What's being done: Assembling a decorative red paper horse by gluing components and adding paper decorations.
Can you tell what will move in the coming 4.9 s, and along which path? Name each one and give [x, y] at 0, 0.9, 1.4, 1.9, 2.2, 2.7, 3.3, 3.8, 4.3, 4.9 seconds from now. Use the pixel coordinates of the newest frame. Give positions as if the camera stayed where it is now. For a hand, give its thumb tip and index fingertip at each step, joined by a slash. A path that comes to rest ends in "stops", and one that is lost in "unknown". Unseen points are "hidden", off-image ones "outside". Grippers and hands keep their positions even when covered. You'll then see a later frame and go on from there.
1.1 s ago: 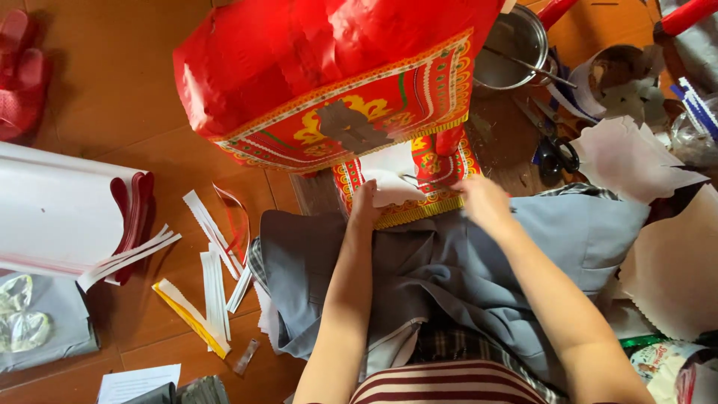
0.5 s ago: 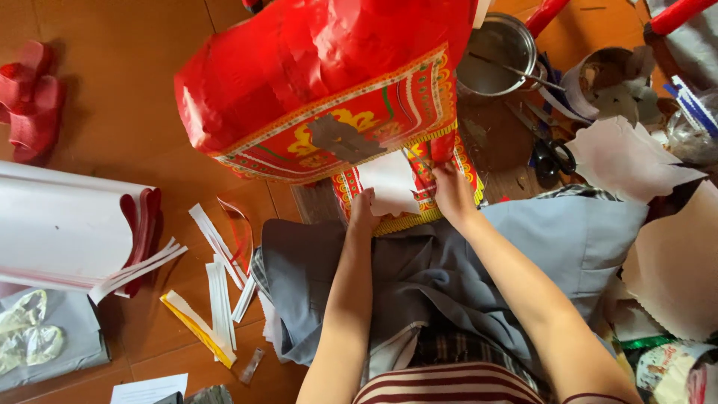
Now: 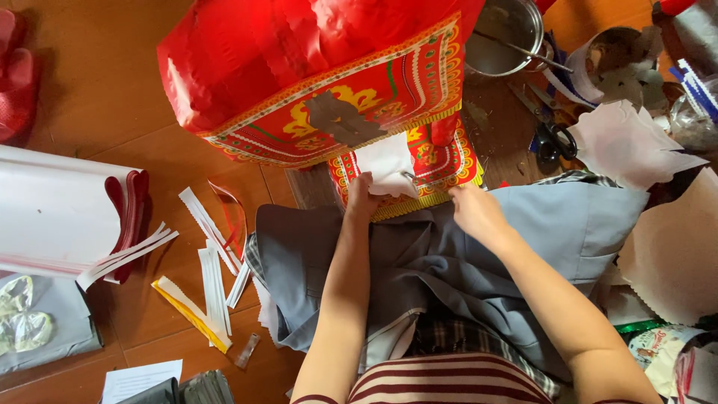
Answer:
large red paper horse with yellow mane: [337, 50] [337, 50] [337, 50] [337, 50] [337, 50] [337, 50] [337, 50] [337, 50] outside [340, 6]
pink and green paper saddle decoration: [386, 166] [396, 175] [424, 209] hidden hidden [25, 121] outside outside [16, 105] [119, 78]
thin glue brush: [522, 50] [541, 84] [527, 74] stops
left hand: [369, 175]/[371, 180] [363, 179]/[370, 166] [388, 186]/[390, 184] [235, 237]/[221, 237] [121, 22]/[106, 27] [189, 29]/[184, 14] [279, 108]/[198, 34] [289, 119]/[197, 34] [286, 121]/[201, 28] [271, 139]/[192, 38]
right hand: [454, 202]/[448, 200] [572, 112]/[563, 102] [467, 190]/[448, 167] [349, 183]/[332, 188] [234, 7]/outside [284, 12]/[285, 3] [192, 30]/outside outside/[221, 9] [271, 99]/[249, 16] [347, 150]/[323, 99]

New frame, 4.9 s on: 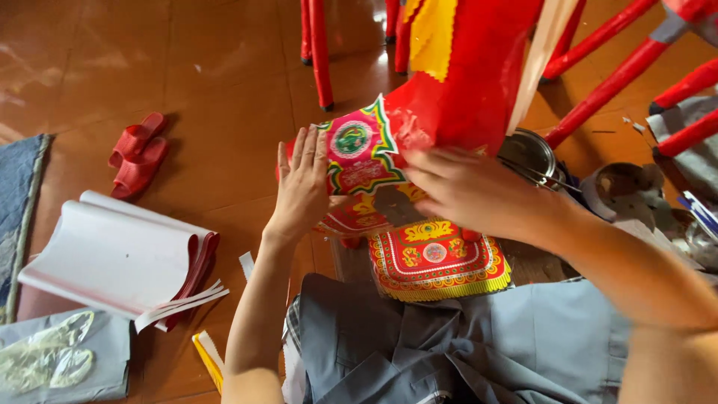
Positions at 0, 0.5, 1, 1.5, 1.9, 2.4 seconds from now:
large red paper horse with yellow mane: [432, 123] [441, 119] [491, 123] stops
pink and green paper saddle decoration: [352, 140] [379, 131] [566, 273] stops
left hand: [352, 204]/[324, 135] [370, 204]/[351, 141] [429, 156]/[393, 84] [573, 6]/outside outside outside
right hand: [415, 209]/[404, 174] [485, 181]/[491, 175] [514, 137]/[514, 126] outside outside outside

